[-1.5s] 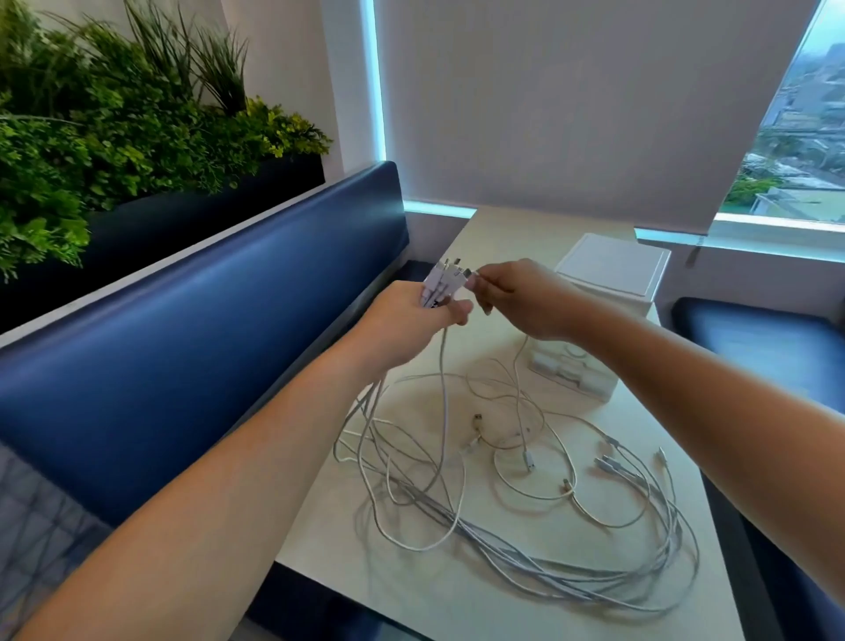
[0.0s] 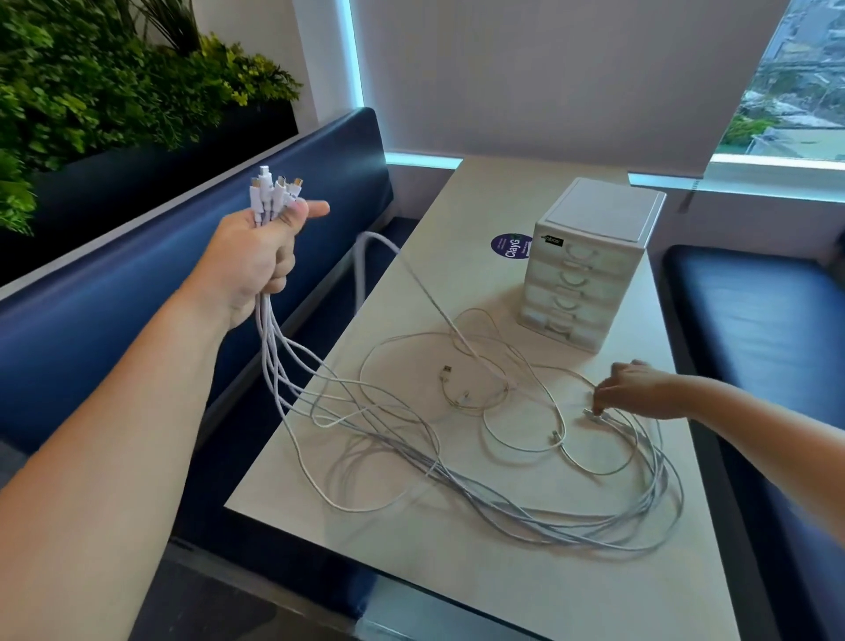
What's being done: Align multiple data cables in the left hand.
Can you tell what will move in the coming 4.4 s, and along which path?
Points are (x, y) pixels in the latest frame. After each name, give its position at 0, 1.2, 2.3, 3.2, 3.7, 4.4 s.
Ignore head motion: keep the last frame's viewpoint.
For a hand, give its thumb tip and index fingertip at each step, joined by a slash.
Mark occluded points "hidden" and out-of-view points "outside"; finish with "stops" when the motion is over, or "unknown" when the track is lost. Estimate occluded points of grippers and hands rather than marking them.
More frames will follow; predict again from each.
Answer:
bundle of white data cables: (383, 436) (331, 429) (353, 443) (425, 466) (421, 465) (440, 472)
white data cable: (429, 301) (440, 546) (437, 547) (486, 378) (548, 415) (572, 379)
left hand: (299, 200)/(323, 212) (180, 197)/(207, 221) (332, 291)/(348, 311) (431, 345)/(427, 368) (378, 308)/(375, 318) (422, 330)/(431, 351)
right hand: (593, 391)/(589, 401) (494, 420)/(483, 429) (470, 426)/(461, 417) (502, 386)/(510, 407) (585, 422)/(601, 428) (637, 410)/(657, 416)

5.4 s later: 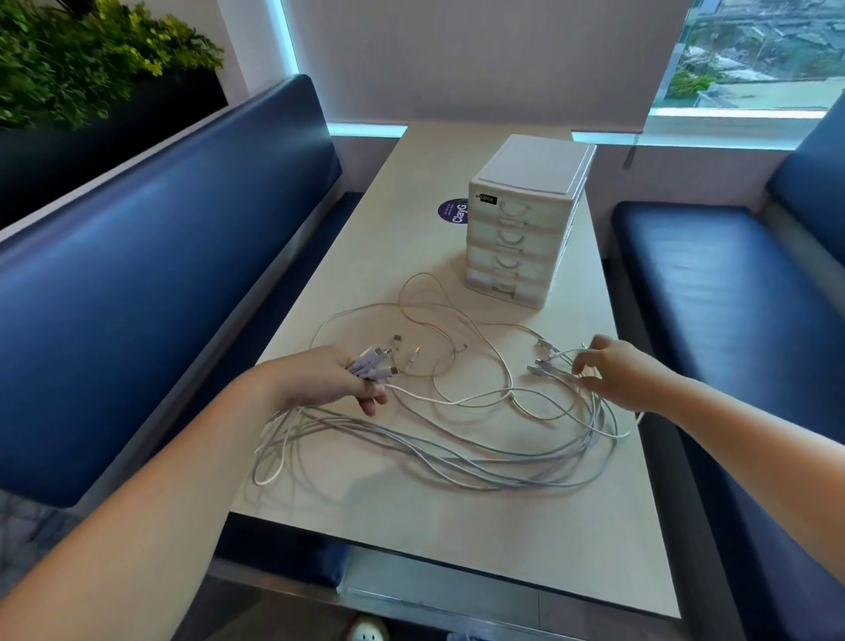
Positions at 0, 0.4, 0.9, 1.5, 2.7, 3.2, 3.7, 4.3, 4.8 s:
bundle of white data cables: (389, 439) (400, 441) (377, 433) (351, 425) (350, 430) (361, 438) stops
white data cable: (515, 390) (457, 421) (434, 441) (440, 429) (429, 436) (421, 442) (426, 441) (430, 438) (421, 442)
white data cable: (491, 346) (491, 346) (484, 337) (461, 343) (419, 364) (416, 371) (390, 383) (427, 398) (387, 404)
left hand: (383, 389)/(380, 410) (384, 369)/(388, 389) (356, 337)/(364, 357) (314, 280)/(303, 315) (322, 268)/(319, 260) (356, 285)/(363, 270) (336, 275)/(365, 269) (338, 270)/(359, 264) (321, 269)/(342, 263)
right hand: (575, 379)/(573, 377) (520, 391)/(509, 382) (479, 390)/(475, 394) (472, 276)/(464, 289) (392, 338)/(380, 346) (359, 306)/(363, 318) (346, 315)/(333, 308) (345, 299)/(356, 326) (347, 326)/(360, 358)

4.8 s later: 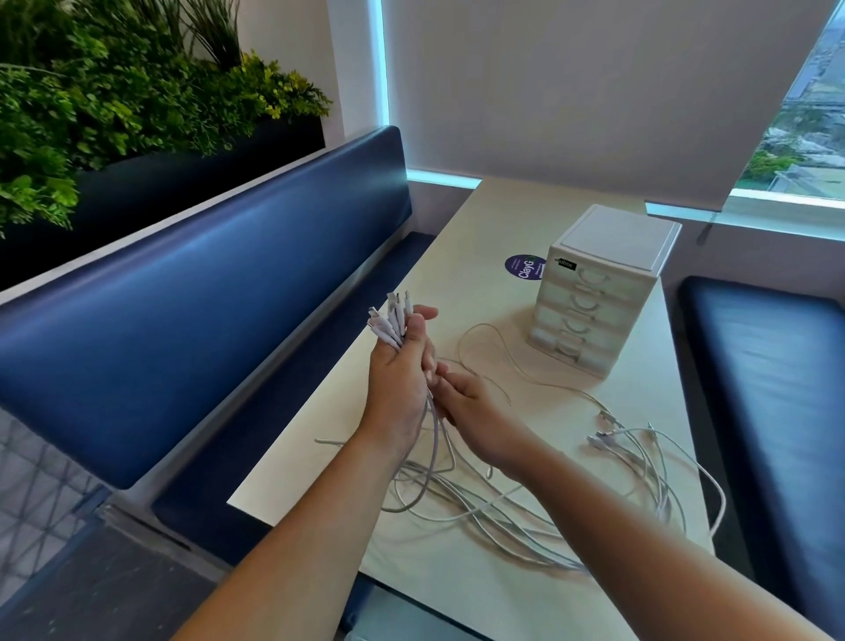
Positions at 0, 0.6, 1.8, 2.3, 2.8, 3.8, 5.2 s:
bundle of white data cables: (436, 484) (429, 474) (380, 446) (417, 472) (397, 459) (418, 467) (408, 458)
white data cable: (462, 456) (462, 449) (474, 369) (482, 334) (516, 308) (485, 302) (486, 331)
left hand: (417, 315)/(438, 313) (393, 286)/(414, 285) (255, 200)/(281, 198) (467, 301)/(483, 317) (394, 257)/(405, 286) (454, 262)/(474, 265) (394, 266)/(392, 296)
right hand: (429, 371)/(439, 405) (429, 366)/(437, 404) (535, 407)/(551, 437) (483, 334)/(502, 361) (539, 315)/(555, 345) (500, 305)/(533, 332) (550, 371)/(572, 411)

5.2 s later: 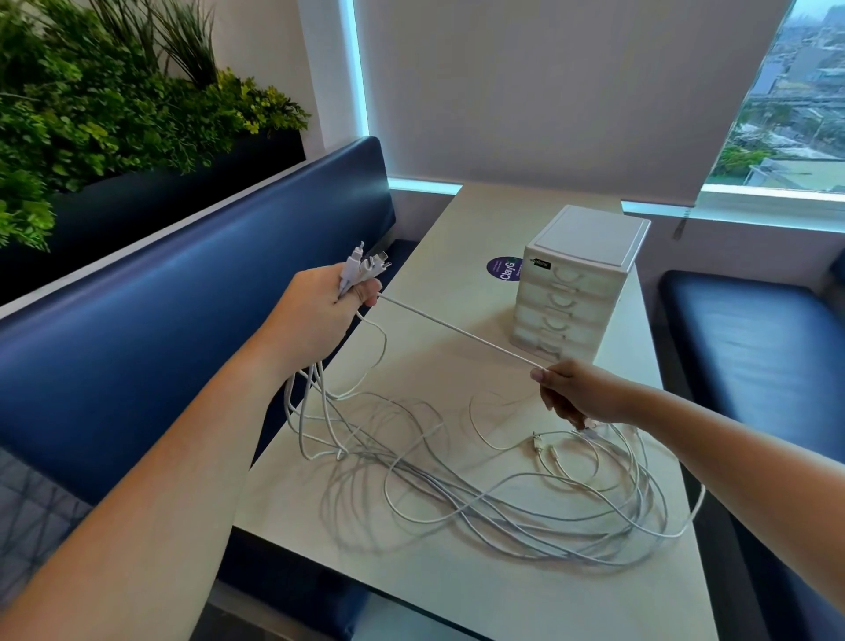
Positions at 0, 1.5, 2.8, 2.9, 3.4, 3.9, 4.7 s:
bundle of white data cables: (389, 460) (383, 453) (382, 460) (384, 461) (381, 463) (373, 464) (367, 460)
white data cable: (462, 332) (421, 411) hidden hidden hidden hidden hidden
off-white data cable: (568, 434) (554, 434) (462, 432) (456, 420) (433, 430) (435, 433) (377, 356)
left hand: (367, 273)/(367, 302) (313, 253)/(332, 273) (378, 316)/(387, 327) (383, 317)/(388, 325) (385, 312)/(396, 323) (368, 303)/(392, 320) (313, 264)/(333, 290)
right hand: (528, 369)/(551, 406) (570, 462)/(577, 472) (415, 346)/(405, 339) (402, 350)/(394, 344) (381, 351)/(375, 354) (371, 354)/(380, 371) (387, 351)/(399, 385)

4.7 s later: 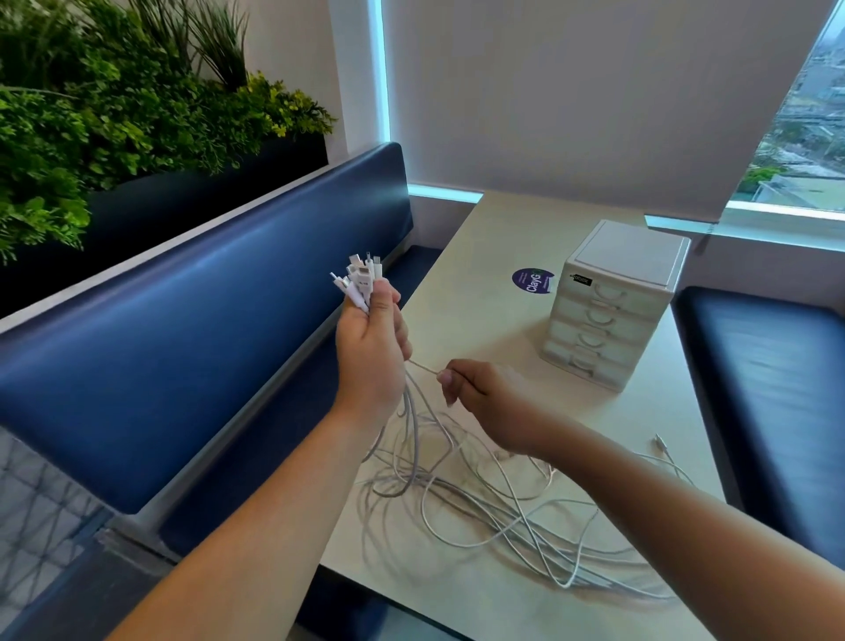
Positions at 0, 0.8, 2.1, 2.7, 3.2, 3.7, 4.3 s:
bundle of white data cables: (429, 484) (383, 479) (429, 493) (423, 497) (423, 498) (431, 494) (426, 488)
off-white data cable: (442, 375) (466, 367) (513, 344) (491, 404) (428, 402) (436, 398) (441, 392)
left hand: (374, 277)/(394, 305) (169, 217)/(206, 239) (384, 260)/(373, 282) (370, 260)/(361, 285) (375, 268)/(365, 294) (397, 251)/(382, 278) (390, 241)/(362, 273)
right hand: (441, 368)/(452, 404) (543, 392)/(560, 417) (554, 376)/(560, 397) (551, 410)/(548, 414) (576, 415)/(565, 422) (464, 422)/(461, 384) (436, 413)/(436, 390)

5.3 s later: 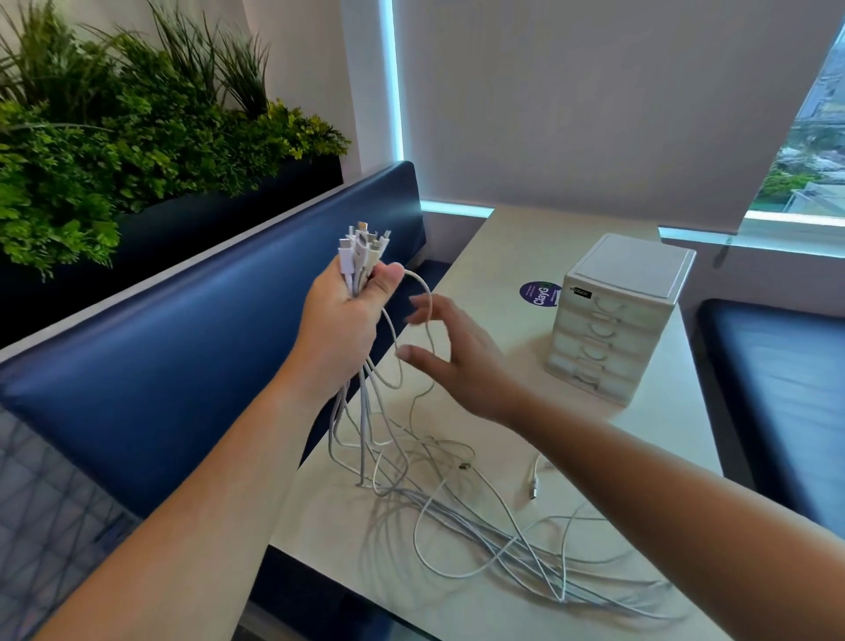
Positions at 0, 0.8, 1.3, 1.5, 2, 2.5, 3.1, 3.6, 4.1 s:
bundle of white data cables: (409, 492) (390, 488) (399, 500) (401, 502) (390, 486) (394, 496) (396, 494) (386, 492) (388, 492)
off-white data cable: (428, 387) (449, 320) (510, 313) (498, 315) (449, 323) (462, 343) (472, 340) (460, 346) (456, 362)
left hand: (394, 258)/(377, 288) (365, 297)/(351, 322) (395, 297)/(378, 322) (375, 290)/(357, 316) (298, 246)/(285, 270) (292, 257)/(282, 281) (294, 252)/(283, 276) (260, 250)/(247, 274) (272, 250)/(261, 272)
right hand: (397, 346)/(406, 314) (461, 327)/(491, 347) (528, 312)/(558, 336) (547, 322)/(565, 336) (594, 379)/(615, 394) (626, 417)/(663, 444) (645, 417)/(674, 461) (650, 423)/(702, 466) (641, 448)/(664, 494)

